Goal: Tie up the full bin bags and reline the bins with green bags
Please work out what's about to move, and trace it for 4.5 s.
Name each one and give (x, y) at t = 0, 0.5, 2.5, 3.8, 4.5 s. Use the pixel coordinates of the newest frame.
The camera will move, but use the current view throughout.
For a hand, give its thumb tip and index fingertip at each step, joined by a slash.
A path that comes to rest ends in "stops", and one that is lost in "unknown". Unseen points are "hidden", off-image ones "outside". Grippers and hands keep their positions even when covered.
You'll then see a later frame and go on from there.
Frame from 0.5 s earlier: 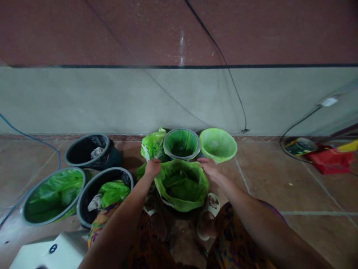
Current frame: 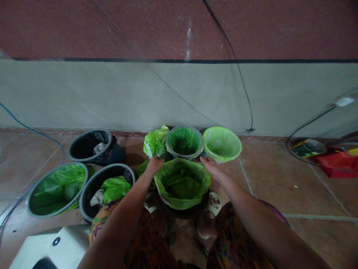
green drawstring bin bag: (182, 183) (183, 184) (181, 188) (201, 201) (192, 193)
left hand: (162, 160)/(161, 160) (170, 163)/(170, 159) (162, 200)/(156, 198) (175, 172)/(169, 172) (178, 165)/(177, 166)
right hand: (201, 158)/(200, 162) (193, 162)/(190, 159) (197, 177)/(194, 175) (188, 162)/(189, 165) (177, 166)/(179, 164)

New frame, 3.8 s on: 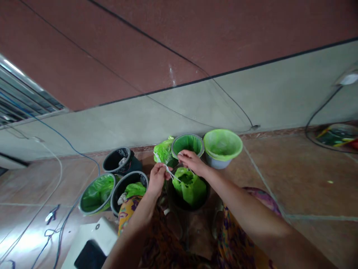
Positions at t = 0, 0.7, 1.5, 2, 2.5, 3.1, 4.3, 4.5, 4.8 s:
left hand: (168, 167)/(165, 168) (174, 164)/(175, 165) (189, 173)/(190, 178) (185, 172)/(184, 175) (188, 172)/(186, 180) (181, 170)/(182, 172) (183, 175)/(185, 174) (182, 175)/(186, 176) (180, 173)/(183, 173)
right hand: (175, 158)/(179, 161) (173, 164)/(175, 163) (175, 158)/(178, 157) (171, 165)/(173, 167) (180, 158)/(182, 158) (185, 168)/(184, 165) (186, 176)/(185, 179) (187, 177)/(186, 181) (186, 175)/(181, 174)

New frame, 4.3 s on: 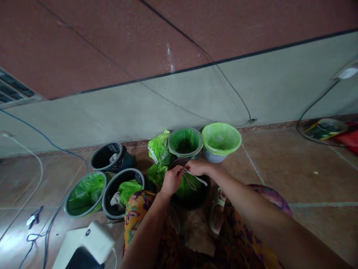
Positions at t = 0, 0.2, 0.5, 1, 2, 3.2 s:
left hand: (183, 172)/(186, 171) (182, 173)/(187, 173) (180, 170)/(184, 170) (181, 169)/(184, 169) (177, 164)/(179, 165) (184, 169)/(183, 169)
right hand: (187, 173)/(185, 176) (187, 174)/(186, 178) (186, 172)/(180, 171) (186, 164)/(185, 167) (185, 159)/(188, 164) (187, 170)/(190, 173)

